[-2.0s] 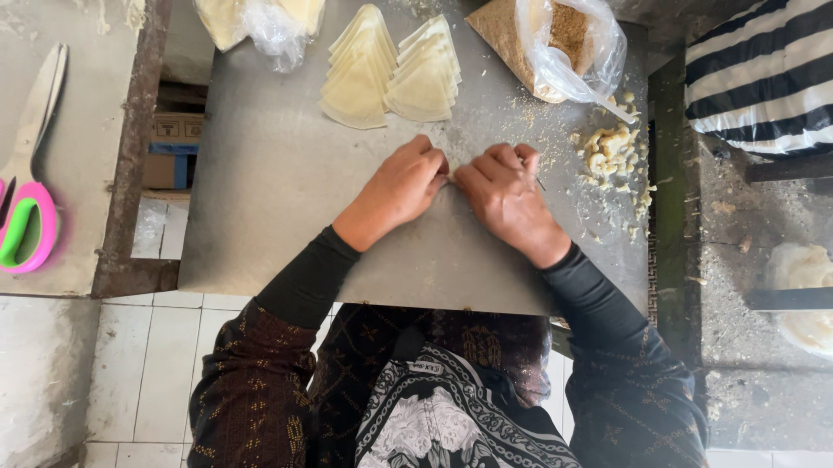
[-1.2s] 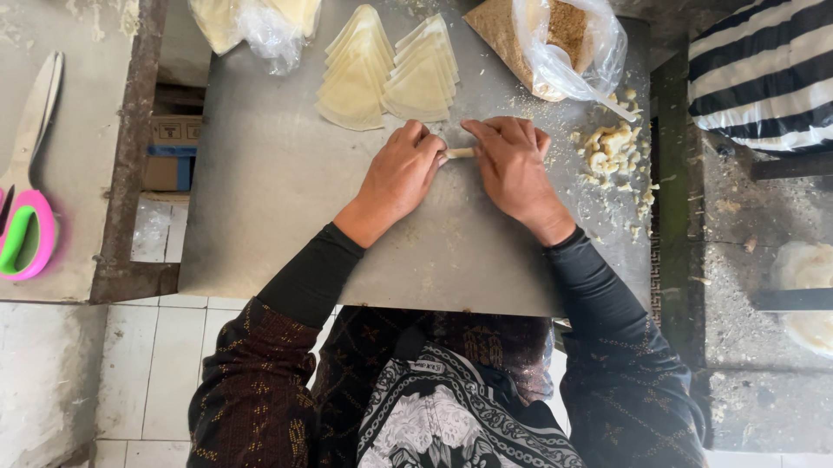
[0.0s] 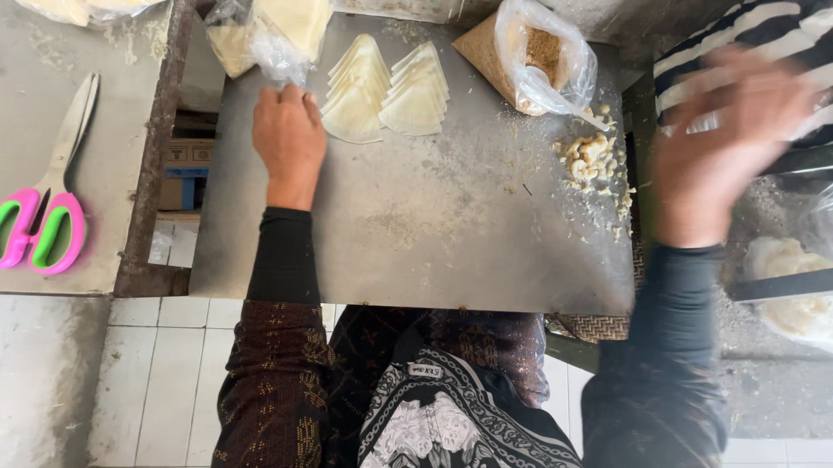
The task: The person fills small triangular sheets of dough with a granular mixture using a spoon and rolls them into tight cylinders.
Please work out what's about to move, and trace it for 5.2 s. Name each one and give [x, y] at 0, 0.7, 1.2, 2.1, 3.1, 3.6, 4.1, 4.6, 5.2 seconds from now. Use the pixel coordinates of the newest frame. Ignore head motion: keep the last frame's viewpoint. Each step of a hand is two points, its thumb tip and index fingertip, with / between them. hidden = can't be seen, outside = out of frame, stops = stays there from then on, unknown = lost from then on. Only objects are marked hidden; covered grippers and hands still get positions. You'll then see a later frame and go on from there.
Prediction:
triangular dough sheet: [351, 117] [350, 114] [422, 93] [454, 169] [457, 181] stops
white plastic spoon: [566, 104] [566, 104] [566, 104] [566, 104] [561, 96] [567, 81] [565, 83] [545, 108] [476, 181]
left hand: [312, 98]/[303, 100] [342, 102]/[337, 114] [346, 95]/[338, 104] [442, 169]/[436, 169] [436, 182]/[431, 175] [434, 182]/[431, 173] stops
right hand: [704, 86]/[720, 58] [347, 148]/[355, 108] [431, 96]/[430, 89] [457, 197]/[462, 176] [578, 109]/[573, 98] [596, 106]/[591, 97] [598, 105]/[593, 101] [582, 133]/[572, 126] [515, 191]/[507, 181]

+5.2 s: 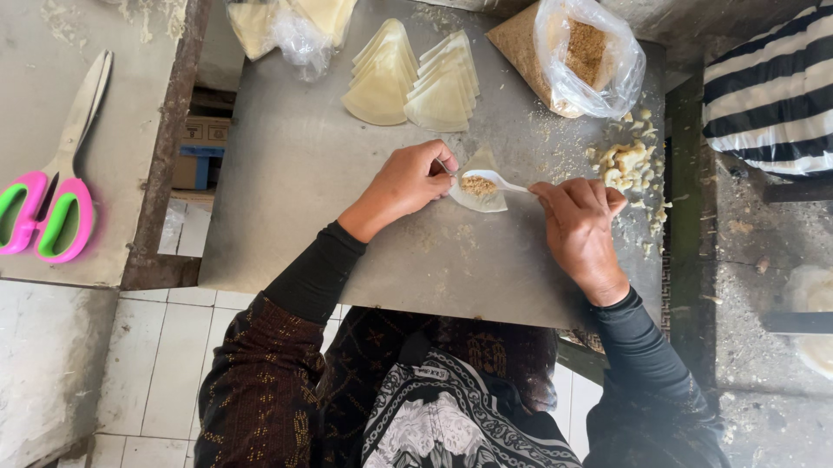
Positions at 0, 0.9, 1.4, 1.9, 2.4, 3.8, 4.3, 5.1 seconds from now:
white plastic spoon: [502, 185] [610, 77] [605, 107] stops
left hand: [452, 177]/[450, 171] [452, 172]/[453, 167] [457, 185]/[458, 173] [466, 187]/[460, 177] [467, 188]/[465, 176] [466, 196]/[461, 191] [462, 197]/[462, 190] [466, 200]/[471, 188]
right hand: [544, 199]/[536, 187] [644, 94]/[637, 90] [509, 215]/[497, 200] [493, 207]/[483, 191] [485, 203]/[485, 186] [485, 213]/[483, 197] [484, 209]/[487, 185] [497, 198]/[490, 187]

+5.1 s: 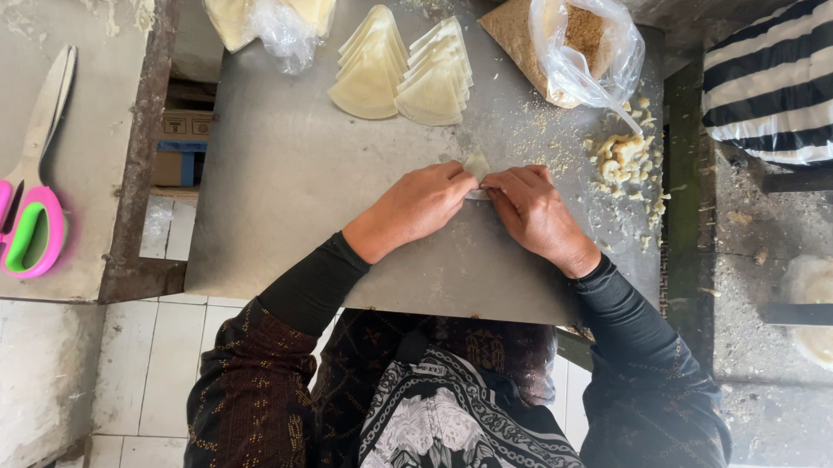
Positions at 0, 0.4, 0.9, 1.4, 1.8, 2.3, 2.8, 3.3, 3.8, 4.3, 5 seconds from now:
triangular dough sheet: [476, 179] [475, 182] [475, 177] [471, 180] [472, 182] [480, 182] [471, 177] [468, 174] [469, 171] [477, 167] [479, 160]
left hand: [461, 197]/[467, 185] [466, 185]/[460, 171] [466, 200]/[462, 188] [468, 188]/[459, 184] [468, 187]/[459, 183] [467, 185]/[461, 179] [470, 179]/[462, 171] [464, 169]/[456, 165] [466, 167]/[458, 164] [462, 172]/[455, 164] [470, 173]/[469, 163]
right hand: [494, 194]/[487, 183] [489, 190]/[487, 175] [478, 199]/[477, 186] [479, 198]/[481, 186] [478, 198]/[481, 185] [479, 196]/[482, 181] [479, 190]/[480, 175] [477, 181]/[478, 169] [478, 180]/[481, 165] [484, 175]/[485, 160] [501, 187]/[488, 151]

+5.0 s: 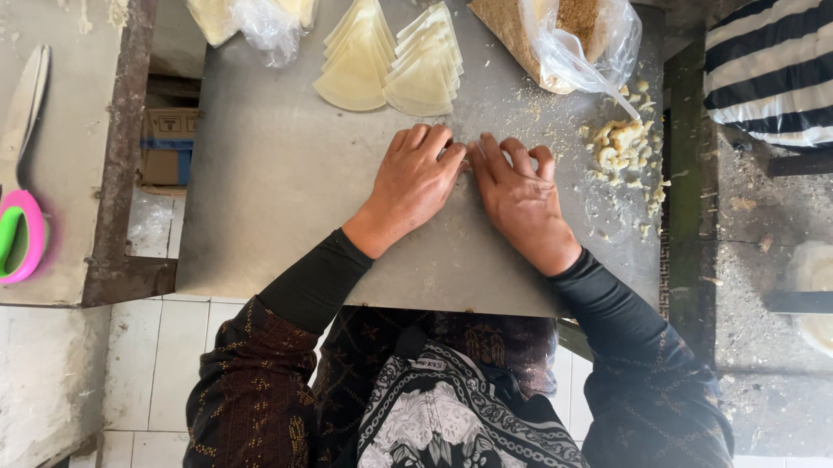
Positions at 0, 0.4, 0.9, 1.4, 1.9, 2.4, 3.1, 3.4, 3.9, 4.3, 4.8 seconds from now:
triangular dough sheet: [466, 152] [467, 155] [475, 156] [476, 157] [792, 35] hidden hidden hidden hidden hidden hidden
triangular dough sheet: hidden hidden hidden hidden hidden [345, 78] [339, 67] [371, 28] [497, 72] [456, 158] [461, 178]
left hand: [458, 166]/[456, 155] [457, 160]/[453, 152] [462, 162]/[458, 154] [457, 150]/[457, 151] [301, 82]/[287, 82] [319, 82]/[304, 89] [322, 64]/[324, 77] [333, 80]/[326, 71] [377, 91]/[373, 90] [436, 151]/[436, 160] [436, 180]/[430, 166]
right hand: [491, 179]/[475, 142] [514, 143]/[497, 106] [478, 171]/[476, 143] [481, 169]/[487, 149] [763, 80]/[774, 91] outside [349, 74]/[350, 72] [388, 5]/[388, 0] [518, 54]/[515, 53] [464, 208]/[451, 180] [605, 93]/[619, 76]

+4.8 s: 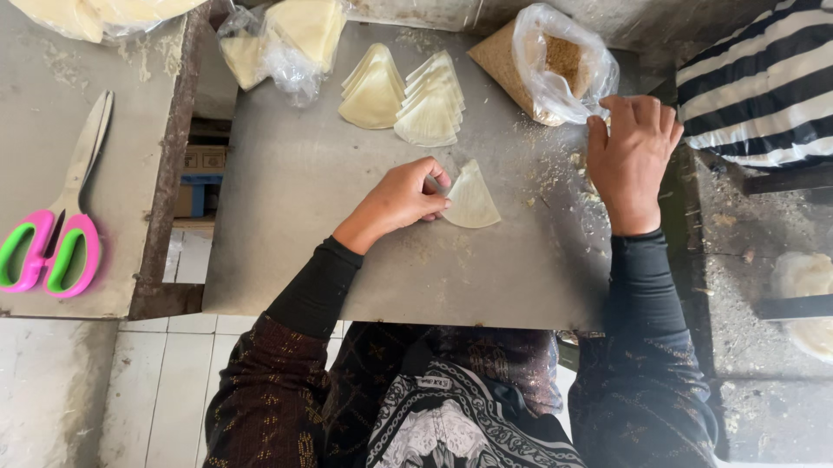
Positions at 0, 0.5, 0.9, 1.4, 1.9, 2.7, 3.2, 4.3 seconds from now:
white plastic spoon: [579, 107] [584, 102] [576, 106] [595, 84] [502, 190] [490, 200] [495, 197] [585, 118]
right hand: [593, 125]/[604, 111] [605, 124]/[597, 108] [595, 126]/[591, 115] [624, 119]/[620, 105] [541, 204]/[532, 193] [530, 211]/[523, 200] [538, 209]/[529, 200] [498, 221]/[497, 204]

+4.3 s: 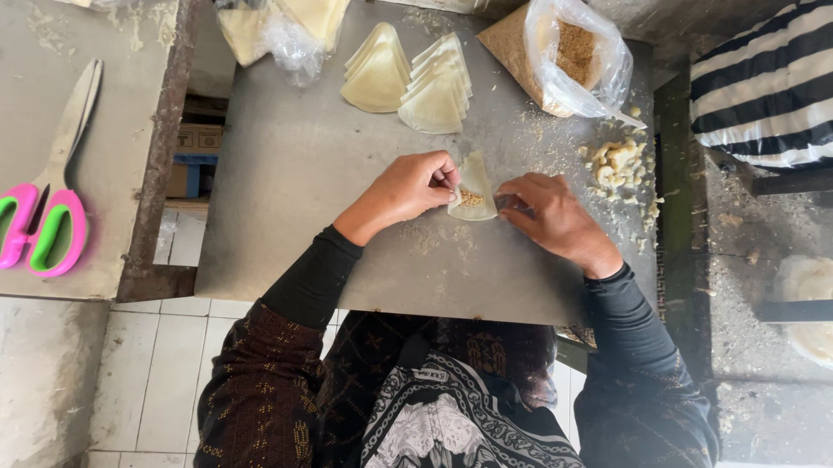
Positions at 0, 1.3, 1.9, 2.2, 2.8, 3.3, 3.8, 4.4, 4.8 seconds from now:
left hand: [454, 195]/[451, 182] [456, 200]/[456, 196] [455, 214]/[453, 199] [454, 224]/[456, 200] [461, 183]/[452, 171] [455, 200]/[451, 187] [464, 189]/[454, 183] [461, 184]/[454, 180] [462, 175]/[454, 173]
right hand: [503, 214]/[502, 196] [481, 215]/[473, 200] [476, 217]/[477, 203] [478, 211]/[478, 200] [480, 194]/[478, 183] [469, 202]/[470, 193] [474, 193]/[475, 184] [473, 195]/[477, 181] [476, 185]/[476, 176]

